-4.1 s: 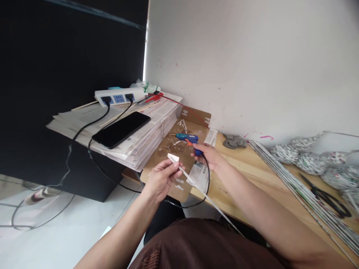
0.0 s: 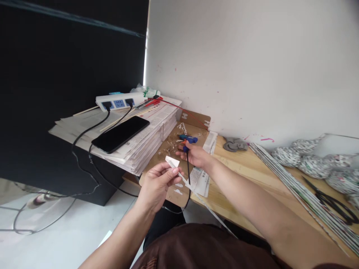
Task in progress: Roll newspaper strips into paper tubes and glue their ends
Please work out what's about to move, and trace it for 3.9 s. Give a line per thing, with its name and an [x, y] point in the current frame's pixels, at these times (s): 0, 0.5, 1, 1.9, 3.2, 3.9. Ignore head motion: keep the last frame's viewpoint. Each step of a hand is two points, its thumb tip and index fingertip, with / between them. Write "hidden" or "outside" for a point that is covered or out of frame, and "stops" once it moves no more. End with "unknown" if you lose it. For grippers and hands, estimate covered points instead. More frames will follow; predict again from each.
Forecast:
rolled newspaper tube: [202, 201] [209, 199] [233, 209] [232, 188] [265, 220] [232, 183]
left hand: [178, 169]/[175, 167] [187, 168]/[185, 165] [207, 173]/[203, 171] [230, 181]/[224, 179] [210, 189]/[214, 185] [203, 186]/[206, 184]
right hand: [186, 142]/[183, 144] [194, 151]/[192, 158] [213, 184]/[214, 188] [235, 193]/[233, 200] [243, 186]/[240, 198] [234, 189]/[235, 198]

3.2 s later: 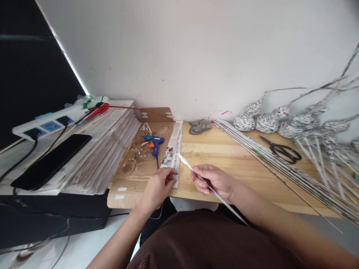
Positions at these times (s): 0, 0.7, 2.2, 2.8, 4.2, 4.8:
blue hot glue gun: [155, 142] [155, 142] [152, 130] [156, 157] [157, 156] [149, 140]
rolled newspaper tube: [213, 191] [187, 168] [153, 193] [153, 197] stops
left hand: [174, 179]/[178, 174] [166, 179]/[169, 176] [121, 173]/[123, 166] [121, 167]/[123, 159] [116, 171]/[117, 163] [119, 178]/[120, 176]
right hand: [194, 168]/[193, 180] [188, 173]/[192, 180] [146, 152]/[148, 146] [142, 176]/[146, 172] [145, 169]/[151, 164] [145, 139]/[146, 148]

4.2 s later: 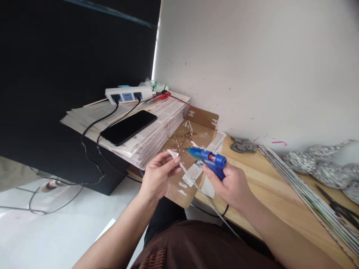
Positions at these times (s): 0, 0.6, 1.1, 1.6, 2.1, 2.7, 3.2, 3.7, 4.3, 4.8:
blue hot glue gun: [211, 160] [192, 139] [191, 143] stops
rolled newspaper tube: [206, 198] [209, 200] [215, 201] [258, 221] [254, 194] [258, 196] [280, 223] [284, 228] [278, 230] [261, 211]
left hand: [180, 159]/[176, 151] [182, 167]/[179, 165] [187, 164]/[184, 161] [223, 172]/[218, 169] [246, 178]/[239, 173] [252, 178]/[246, 174] [250, 176]/[247, 175] [257, 182]/[251, 179] [250, 184]/[239, 179] [234, 171]/[228, 169]
right hand: [206, 169]/[207, 167] [191, 137]/[187, 145] [198, 148]/[198, 152] [234, 189]/[225, 197] [257, 199]/[246, 207] [261, 201]/[249, 207] [267, 202]/[262, 217] [268, 204]/[261, 221] [266, 209]/[257, 224] [273, 218]/[256, 223]

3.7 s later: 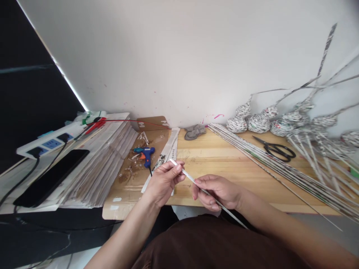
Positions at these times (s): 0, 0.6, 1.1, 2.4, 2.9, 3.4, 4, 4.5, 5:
rolled newspaper tube: [208, 194] [209, 196] [202, 186] [242, 166] [273, 161] hidden hidden hidden hidden
long newspaper strip: [165, 152] [165, 152] [165, 152] [165, 152] [165, 152] [165, 152] [165, 152] [157, 156] [161, 158]
left hand: [182, 166]/[181, 165] [179, 170]/[177, 169] [172, 164]/[171, 164] [165, 162]/[166, 159] unknown
right hand: [196, 180]/[195, 197] [197, 184]/[195, 201] [206, 188]/[201, 199] [250, 169]/[241, 167] [262, 147]/[257, 149] [246, 153]/[249, 142] [200, 163]/[198, 164] [157, 175]/[154, 178] [162, 175]/[160, 176]

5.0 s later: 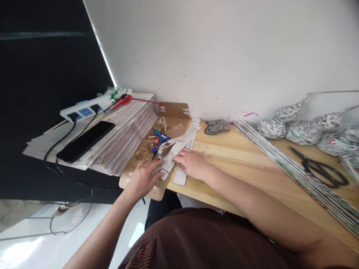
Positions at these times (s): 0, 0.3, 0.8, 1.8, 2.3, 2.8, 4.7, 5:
long newspaper strip: [177, 146] [177, 143] [176, 143] [204, 187] [200, 190] [205, 192] [212, 195] [205, 190]
left hand: [161, 172]/[165, 162] [155, 165]/[159, 158] [168, 161]/[171, 156] [190, 205]/[196, 204] [201, 204]/[202, 205] [200, 208]/[201, 210] [192, 225]/[187, 226] [185, 161]/[188, 160]
right hand: [176, 164]/[174, 164] [173, 167]/[175, 161] [174, 157]/[175, 152] [206, 153]/[205, 153] [205, 156]/[205, 156] [211, 156]/[208, 153] [206, 157]/[208, 157] [196, 165]/[201, 166]

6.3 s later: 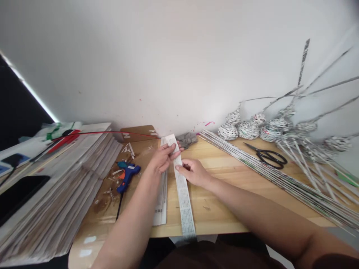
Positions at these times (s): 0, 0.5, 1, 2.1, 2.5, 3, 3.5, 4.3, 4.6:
left hand: [177, 145]/[178, 144] [175, 144]/[178, 145] [174, 144]/[177, 145] [173, 145]/[175, 147] [173, 143]/[175, 146] [178, 148]/[180, 147] [180, 149]/[182, 149] [183, 150]/[185, 151] [183, 150]/[185, 150]
right hand: [177, 167]/[183, 173] [202, 140]/[200, 141] [193, 152]/[191, 157] [200, 202]/[188, 186] [185, 201]/[174, 185] [195, 166]/[190, 165] [183, 138]/[188, 143] [189, 137]/[186, 128] [186, 142]/[182, 140]

